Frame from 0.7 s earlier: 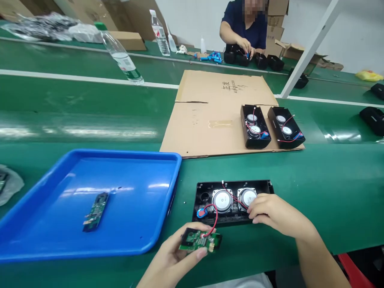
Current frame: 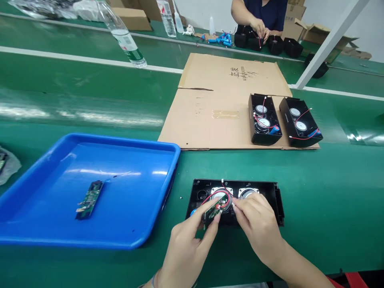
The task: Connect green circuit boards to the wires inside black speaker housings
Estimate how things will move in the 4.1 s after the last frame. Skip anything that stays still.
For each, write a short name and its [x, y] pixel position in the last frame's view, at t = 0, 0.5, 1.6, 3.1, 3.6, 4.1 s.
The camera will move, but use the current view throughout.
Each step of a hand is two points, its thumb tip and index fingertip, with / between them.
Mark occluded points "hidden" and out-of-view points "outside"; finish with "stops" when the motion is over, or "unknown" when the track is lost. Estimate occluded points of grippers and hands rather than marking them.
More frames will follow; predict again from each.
green circuit board: [214, 210] [217, 214] [213, 226] [223, 211] [228, 211] hidden
left hand: [219, 217]/[222, 198] [221, 217]/[227, 202] [215, 226]/[228, 207] [226, 214]/[227, 189] [226, 215]/[232, 199] unknown
right hand: [237, 205]/[229, 204] [233, 209]/[228, 213] [228, 207]/[222, 205] [237, 212]/[234, 219] [235, 209]/[231, 203] [249, 237]/[246, 179]

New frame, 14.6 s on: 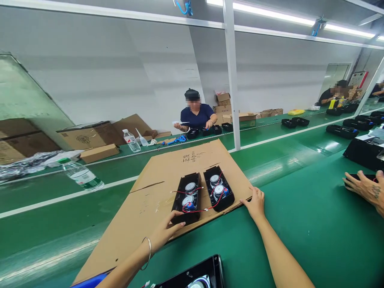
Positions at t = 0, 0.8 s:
left hand: [184, 222]/[184, 218] [194, 225]/[198, 210]
right hand: [242, 199]/[249, 188] [218, 204]/[228, 186]

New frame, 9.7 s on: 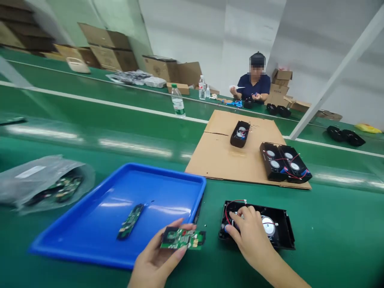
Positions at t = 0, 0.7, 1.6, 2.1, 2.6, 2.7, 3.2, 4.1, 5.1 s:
green circuit board: [183, 238] [201, 243] [204, 240] [206, 250] [242, 242] [243, 232] [247, 227] [248, 231] [243, 229]
left hand: [185, 242]/[180, 223] [199, 245]/[206, 229] [204, 246]/[212, 232] [208, 255]/[210, 232] [241, 248]/[244, 236] [244, 239]/[248, 225] [246, 232]/[247, 218] [245, 235]/[254, 226] [244, 234]/[243, 225]
right hand: [227, 222]/[228, 217] [216, 230]/[209, 236] [217, 241]/[204, 238] [218, 248]/[214, 237] [271, 220]/[270, 223] [267, 217]/[262, 221] [258, 225]/[251, 228] [257, 227]/[250, 222] [246, 210]/[241, 208]

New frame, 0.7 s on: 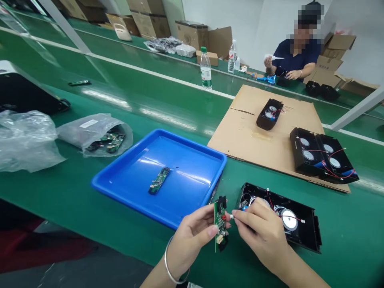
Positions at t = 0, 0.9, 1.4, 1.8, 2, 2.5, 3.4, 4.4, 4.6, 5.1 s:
green circuit board: [221, 223] [224, 221] [224, 231] [262, 234] [264, 224] [268, 219] [270, 223] [264, 220] [264, 221] [264, 214]
left hand: [219, 226]/[226, 210] [225, 229]/[232, 215] [226, 237]/[230, 213] [260, 240]/[265, 227] [265, 231]/[271, 218] [266, 223]/[270, 209] [266, 226]/[277, 221] [265, 226]/[265, 216] [266, 227]/[266, 217] [266, 219]/[263, 209]
right hand: [238, 216]/[229, 218] [238, 227]/[224, 219] [240, 237]/[235, 221] [297, 219]/[294, 221] [294, 215]/[287, 217] [281, 220]/[272, 221] [281, 223]/[273, 214] [268, 200]/[263, 196] [266, 196]/[260, 193] [287, 220]/[282, 220]

